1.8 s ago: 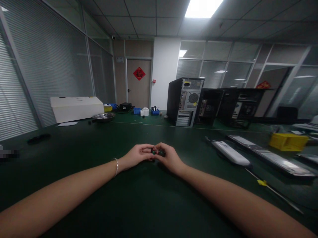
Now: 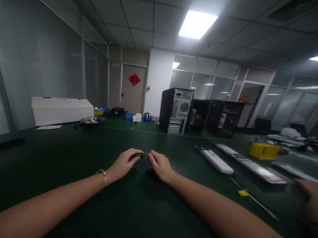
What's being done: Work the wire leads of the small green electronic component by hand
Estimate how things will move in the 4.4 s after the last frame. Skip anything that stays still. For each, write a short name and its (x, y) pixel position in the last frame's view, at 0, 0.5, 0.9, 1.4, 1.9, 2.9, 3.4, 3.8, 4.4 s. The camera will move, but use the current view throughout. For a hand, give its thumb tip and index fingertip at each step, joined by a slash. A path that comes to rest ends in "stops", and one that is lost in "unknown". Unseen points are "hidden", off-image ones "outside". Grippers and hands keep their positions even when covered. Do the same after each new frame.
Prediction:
left hand: (140, 157)/(145, 154) (141, 160)/(145, 157) (142, 160)/(146, 157) (141, 157)/(140, 151) (140, 156)/(144, 150) (142, 158)/(143, 153) (141, 159)/(143, 155) (141, 159)/(143, 154) (144, 164)/(144, 170)

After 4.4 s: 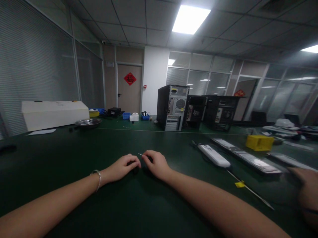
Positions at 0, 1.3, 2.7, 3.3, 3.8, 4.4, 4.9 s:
small green circuit board: hidden (137, 164) (139, 159) stops
left hand: (139, 163)/(140, 168) (138, 171)/(141, 161) (139, 167)/(142, 155) (141, 167)/(142, 155) (139, 159)/(142, 153) (140, 162)/(143, 157) (140, 160)/(141, 157)
right hand: (144, 156)/(142, 159) (144, 172)/(143, 164) (141, 164)/(141, 149) (140, 163)/(141, 149) (140, 163)/(138, 150) (142, 160)/(139, 153) (142, 161)/(139, 155)

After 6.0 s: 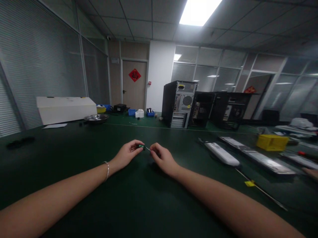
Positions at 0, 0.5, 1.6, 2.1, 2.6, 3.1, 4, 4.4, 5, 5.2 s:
small green circuit board: (142, 147) (142, 148) (142, 148) (140, 148) (144, 148) (145, 150) (144, 158) (146, 159) (145, 159) (146, 156)
left hand: (143, 149)/(144, 145) (144, 151)/(146, 147) (142, 150)/(142, 146) (144, 152)/(142, 146) (144, 151)/(148, 146) (144, 151)/(149, 147) (145, 156)/(148, 157) (146, 156)/(150, 156) (147, 167)/(148, 159) (146, 162)/(148, 154)
right hand: (152, 152)/(150, 151) (153, 153)/(148, 150) (152, 154)/(147, 150) (152, 154)/(147, 150) (153, 153)/(149, 149) (153, 154)/(148, 150) (154, 151)/(150, 148) (152, 154)/(149, 151) (150, 163)/(146, 154) (150, 159)/(147, 150)

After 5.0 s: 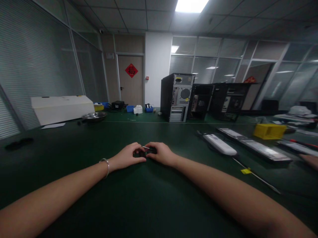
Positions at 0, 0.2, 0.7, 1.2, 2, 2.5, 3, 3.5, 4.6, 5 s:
small green circuit board: (143, 153) (144, 150) (146, 147) (145, 147) (145, 147) (144, 146) (149, 146) (147, 149) (141, 142) (141, 144)
left hand: (145, 160)/(146, 153) (144, 156)/(146, 148) (145, 153)/(147, 144) (145, 154)/(147, 145) (144, 148)/(147, 145) (144, 150)/(147, 143) (144, 149)/(148, 145) (144, 152)/(147, 148) (140, 142)/(142, 139) (141, 144)/(142, 140)
right hand: (148, 157)/(144, 149) (148, 153)/(145, 144) (147, 151)/(145, 141) (146, 152)/(144, 142) (145, 152)/(141, 143) (146, 150)/(142, 142) (147, 149)/(146, 144) (147, 152)/(147, 148) (149, 147)/(144, 142) (149, 148)/(143, 143)

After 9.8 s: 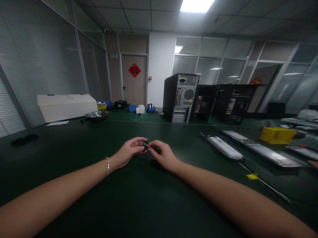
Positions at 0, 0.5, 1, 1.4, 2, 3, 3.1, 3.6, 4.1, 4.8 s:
small green circuit board: (146, 145) (144, 144) (143, 144) (142, 143) (144, 147) hidden hidden (147, 155) (145, 155) (147, 149)
left hand: (144, 148)/(147, 140) (146, 150)/(147, 141) (145, 146)/(144, 141) (145, 146)/(146, 142) (145, 148)/(146, 144) (149, 157)/(152, 157) (149, 156)/(152, 159) (147, 154)/(149, 151) (147, 160)/(148, 153) (147, 155)/(150, 145)
right hand: (150, 150)/(147, 148) (150, 150)/(147, 147) (151, 150)/(148, 147) (152, 149)/(149, 147) (152, 151)/(148, 148) (152, 148)/(150, 146) (152, 148)/(150, 146) (152, 154)/(150, 146) (151, 158)/(147, 148) (152, 152)/(150, 139)

